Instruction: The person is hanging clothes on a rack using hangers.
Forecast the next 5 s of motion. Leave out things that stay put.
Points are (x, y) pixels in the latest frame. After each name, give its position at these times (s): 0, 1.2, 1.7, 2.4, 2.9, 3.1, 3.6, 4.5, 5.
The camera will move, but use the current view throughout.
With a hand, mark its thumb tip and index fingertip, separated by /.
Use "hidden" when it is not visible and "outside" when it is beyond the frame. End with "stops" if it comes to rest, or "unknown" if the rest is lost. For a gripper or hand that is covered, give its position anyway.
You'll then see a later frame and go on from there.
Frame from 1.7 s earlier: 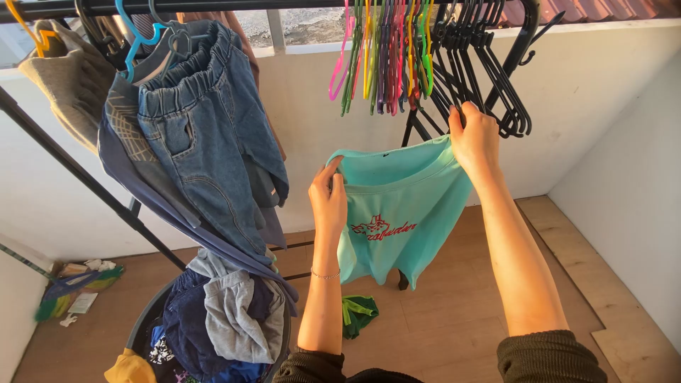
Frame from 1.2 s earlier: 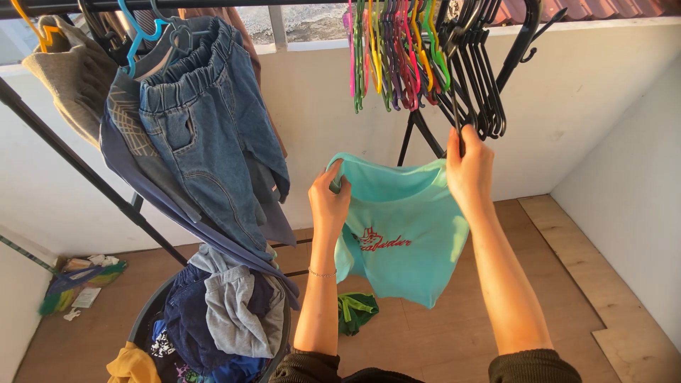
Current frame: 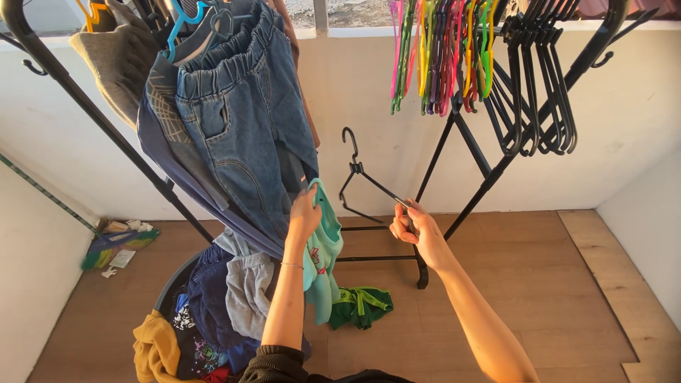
mint green T-shirt: (321, 253) (331, 241) (332, 253) (337, 249) (343, 237) (355, 235) (375, 241) (354, 233) (369, 225)
black plastic hanger: (367, 194) (355, 199) (355, 196) (351, 198) (373, 193) (381, 193) (400, 186) (364, 177) (372, 164)
left hand: (316, 204)/(315, 182) (327, 202)/(326, 177) (339, 202)/(334, 188) (302, 192)/(303, 193) (297, 208)/(298, 189) (304, 205)/(312, 184) (319, 204)/(317, 188) (290, 198)/(291, 185) (280, 194)/(285, 195)
right hand: (410, 208)/(400, 219) (381, 195)/(362, 205) (349, 196)/(343, 201) (383, 189)/(384, 182) (397, 179)/(411, 173) (400, 180)/(412, 173) (419, 171)/(436, 163) (419, 189)/(417, 181) (439, 171)/(437, 162)

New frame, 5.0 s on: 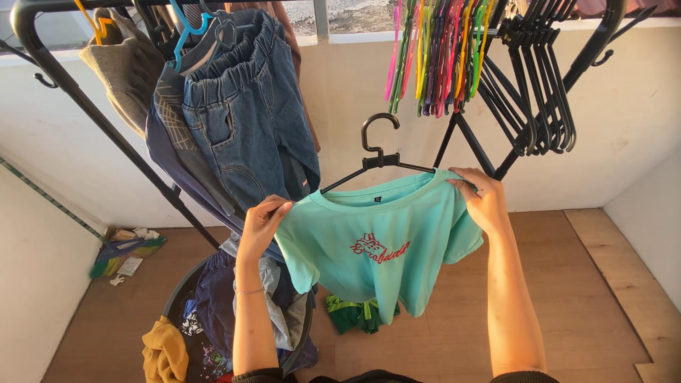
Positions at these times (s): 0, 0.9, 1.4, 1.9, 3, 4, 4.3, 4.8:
mint green T-shirt: (381, 236) (366, 230) (309, 178) (304, 136) (294, 169) stops
black plastic hanger: (381, 172) (358, 161) (271, 83) (271, 35) (284, 82) stops
grey sweatpants with green print: (279, 309) (279, 309) (279, 309) (279, 309) (263, 299) (259, 312) (232, 328) (204, 330)
dark navy jeans: (216, 298) (216, 298) (216, 298) (216, 298) (216, 298) (239, 285) (237, 280) (241, 284)
left hand: (290, 205)/(294, 206) (289, 199)/(287, 190) (229, 163)/(219, 153) (244, 102)/(238, 86) (273, 276)/(271, 265) (267, 313)/(253, 304) (213, 331)/(221, 323) (164, 346)/(167, 332)
right hand: (453, 180)/(450, 170) (430, 174)/(435, 160) (373, 163)/(379, 168) (362, 141)/(367, 121) (293, 270)/(286, 269) (296, 295)/(290, 279) (266, 287)/(255, 270) (265, 294)/(264, 271)

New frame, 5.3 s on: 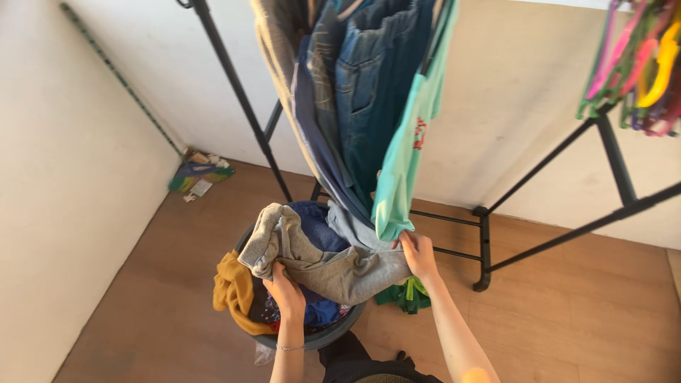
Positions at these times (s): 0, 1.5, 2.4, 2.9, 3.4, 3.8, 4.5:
grey sweatpants with green print: (325, 266) (580, 293) (411, 316) (411, 316) (411, 316) (388, 329) (389, 311)
green garment with lime stripes: (404, 295) (404, 295) (404, 295) (404, 295) (404, 295) (404, 295) (322, 273)
left hand: (277, 262)/(275, 254) (519, 288)/(523, 272) (380, 240)/(385, 228) (377, 261)/(383, 251) (369, 293)/(369, 295) (353, 311)/(354, 284) (333, 298)/(337, 281)
right hand: (400, 233)/(396, 247) (573, 254)/(570, 235) (479, 270)/(468, 270) (428, 286)/(420, 285) (403, 309)/(401, 311) (362, 370)/(377, 346) (386, 364)/(377, 342)

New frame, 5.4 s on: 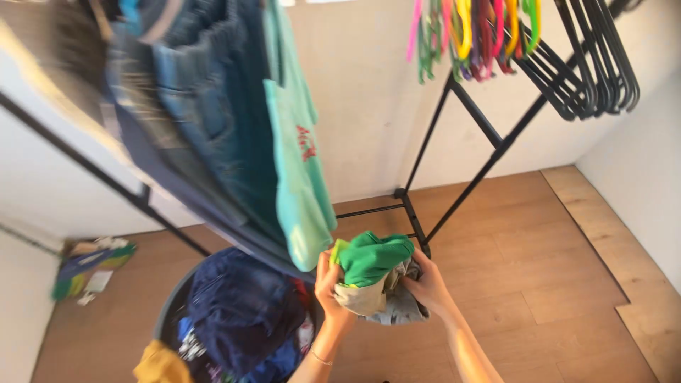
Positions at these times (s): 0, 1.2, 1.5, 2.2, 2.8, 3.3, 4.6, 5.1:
grey sweatpants with green print: (385, 298) (325, 270) (307, 279) (428, 257) (456, 245) (532, 248) (659, 183) (651, 182)
green garment with lime stripes: (370, 257) (281, 252) (257, 240) (277, 267) stops
left hand: (366, 276)/(352, 266) (306, 259)/(283, 238) (251, 244)/(235, 233) (330, 269)/(318, 248) (370, 248)/(366, 246) (499, 216)/(498, 168) (435, 138)/(438, 131) (469, 133)/(470, 129)
right hand: (401, 276)/(398, 246) (362, 253)/(345, 241) (362, 237)/(352, 227) (529, 192)/(528, 169) (504, 194)/(516, 177) (505, 212)/(523, 181) (590, 155)/(596, 140) (613, 130)/(618, 125)

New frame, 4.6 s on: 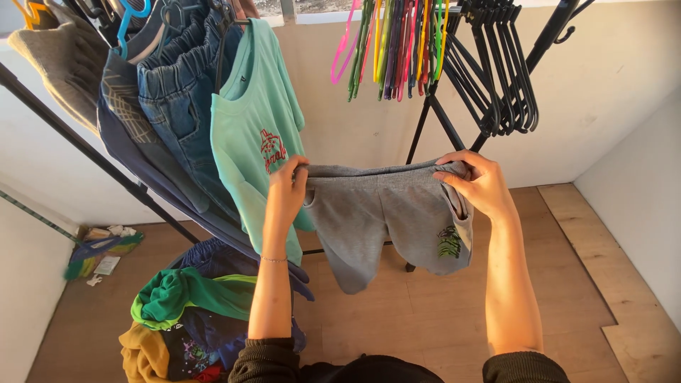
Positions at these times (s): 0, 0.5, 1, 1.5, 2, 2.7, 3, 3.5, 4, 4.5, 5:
grey sweatpants with green print: (385, 213) (381, 213) (378, 208) (382, 208) (381, 215) (420, 208) (414, 202) (408, 203) (407, 207) (409, 203) (396, 223)
black plastic hanger: hidden hidden hidden hidden hidden (495, 68) (496, 70) (493, 68) (495, 68) (501, 64) (482, 116)
left hand: (302, 169)/(304, 162) (321, 164)/(323, 160) (325, 165)/(314, 159) (321, 181)/(297, 174) (316, 167)/(303, 162) (358, 167)/(351, 163) (352, 158)/(351, 150) (345, 152)/(338, 143) (332, 145)/(335, 138) (353, 174)/(340, 137) (342, 177)/(336, 168)
right hand: (438, 177)/(440, 164) (444, 155)/(448, 151) (449, 151)/(451, 145) (455, 148)/(460, 143) (448, 142)/(454, 134) (496, 115)/(507, 113) (497, 114)/(505, 114) (494, 110)/(502, 111) (492, 110)/(497, 109) (501, 107)/(503, 105) (480, 169)/(483, 165)

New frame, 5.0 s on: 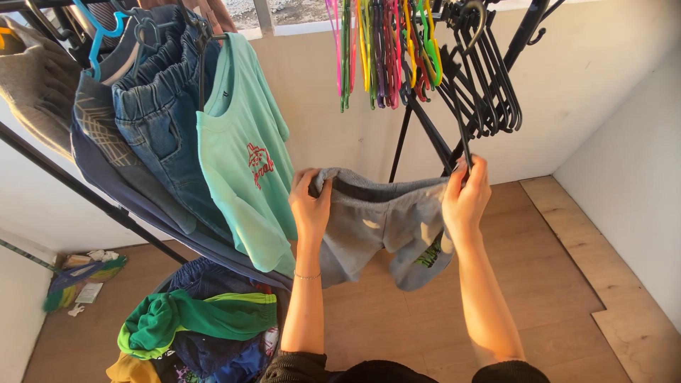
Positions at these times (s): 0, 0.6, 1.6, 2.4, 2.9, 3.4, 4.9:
grey sweatpants with green print: (383, 221) (363, 241) (306, 250) (316, 254) (318, 252) (325, 264) (337, 239)
black plastic hanger: (460, 112) (380, 151) (352, 192) (355, 204) (344, 213) (342, 206) (343, 208)
left hand: (328, 179)/(321, 171) (317, 194)/(306, 196) (292, 200)/(280, 214) (283, 199)/(283, 219) (309, 201)/(302, 214) (320, 216)/(318, 208) (264, 212)/(269, 208)
right hand: (461, 163)/(463, 159) (412, 191)/(413, 187) (400, 196)/(394, 202) (401, 201)/(396, 210) (365, 201)/(349, 211) (334, 212)/(317, 220) (348, 197)/(382, 173)

